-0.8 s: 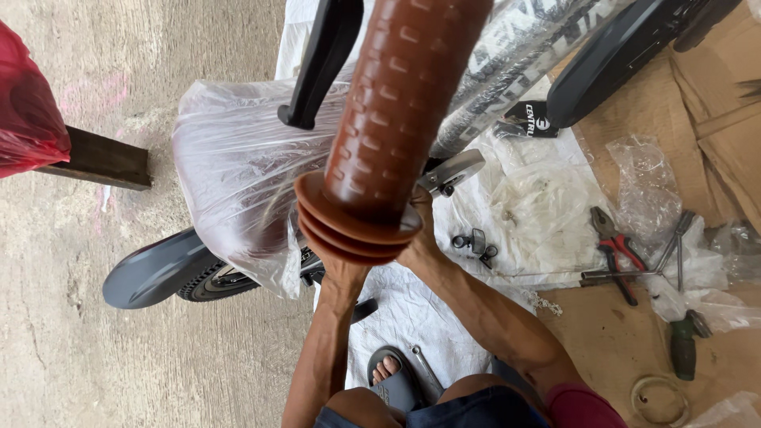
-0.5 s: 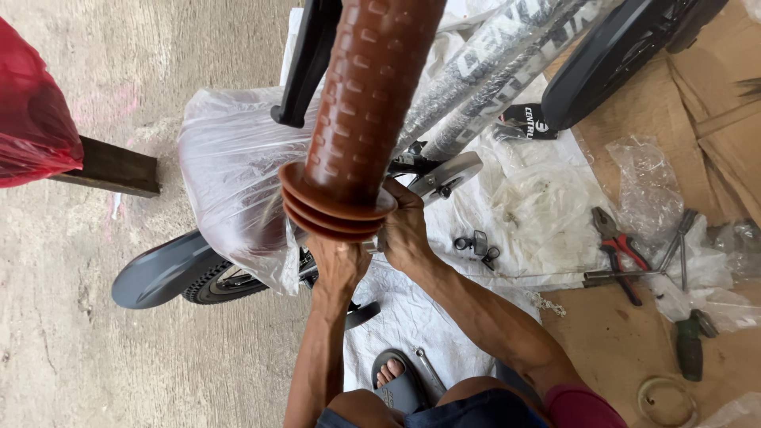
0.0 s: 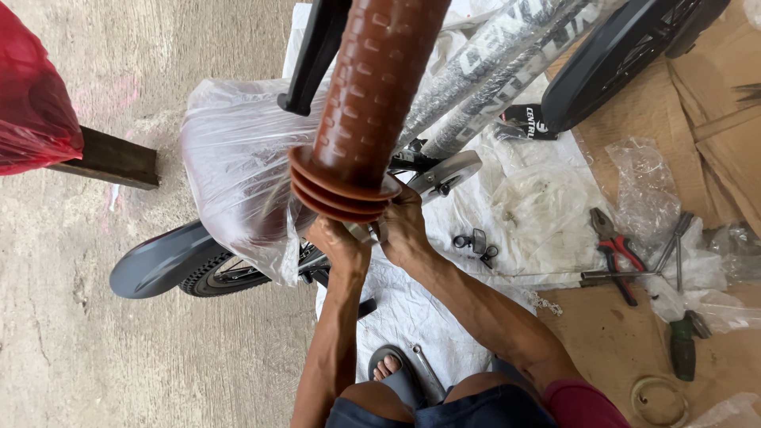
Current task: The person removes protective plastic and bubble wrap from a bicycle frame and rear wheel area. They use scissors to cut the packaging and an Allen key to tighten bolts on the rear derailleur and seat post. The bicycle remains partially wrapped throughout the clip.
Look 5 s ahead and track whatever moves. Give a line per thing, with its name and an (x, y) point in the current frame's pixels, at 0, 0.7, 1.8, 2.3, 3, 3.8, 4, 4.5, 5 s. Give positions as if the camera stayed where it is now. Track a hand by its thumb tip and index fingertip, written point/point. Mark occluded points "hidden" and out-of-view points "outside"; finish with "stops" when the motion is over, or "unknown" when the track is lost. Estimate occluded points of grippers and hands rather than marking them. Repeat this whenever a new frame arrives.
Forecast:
strip of clear packing tape: hidden hidden (395, 178) (425, 187) (359, 226) hidden hidden hidden hidden
left hand: (337, 216)/(332, 206) (350, 196)/(357, 202) (372, 186)/(342, 171) (371, 185)/(355, 165) (386, 198)/(369, 175) (362, 185)/(357, 175) (355, 177)/(358, 174) (356, 178)/(353, 169) (357, 175)/(355, 179)
right hand: (367, 187)/(367, 192) (365, 194)/(365, 184) (416, 180)/(418, 178) (462, 205)/(463, 204) (347, 245)/(352, 225) (380, 198)/(372, 177) (369, 195)/(360, 172) (362, 194)/(354, 167) (369, 179)/(376, 172)

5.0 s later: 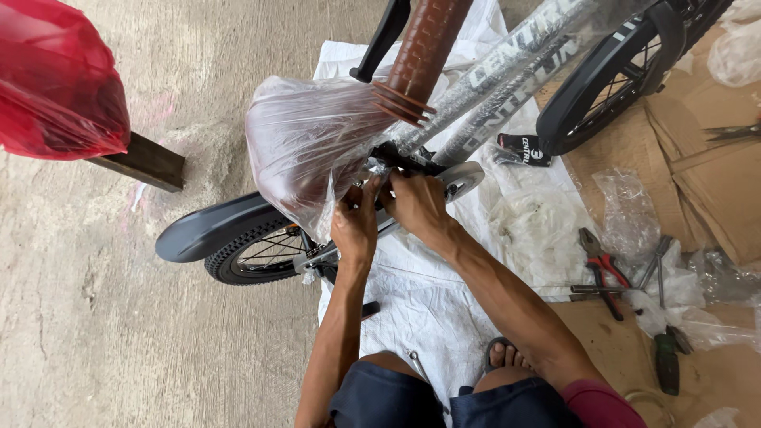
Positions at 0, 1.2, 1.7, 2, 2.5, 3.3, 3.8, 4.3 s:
strip of clear packing tape: hidden (409, 209) (400, 189) (396, 178) hidden hidden hidden hidden
bubble wrap sleeve: (373, 172) (335, 220) (335, 220) hidden hidden (355, 235) (343, 242) (359, 225)
left hand: (374, 182)/(371, 187) (424, 236)/(421, 237) (394, 204)/(398, 198) (378, 198)/(381, 194) (415, 198)/(401, 177) (391, 228)/(371, 222) (373, 269)/(369, 256) (367, 231)/(365, 220)
right hand: (383, 188)/(390, 182) (438, 249)/(439, 243) (420, 215)/(398, 198) (402, 194)/(396, 181) (401, 194)/(397, 174) (524, 327)/(497, 304) (375, 226)/(397, 238) (384, 232)/(391, 221)

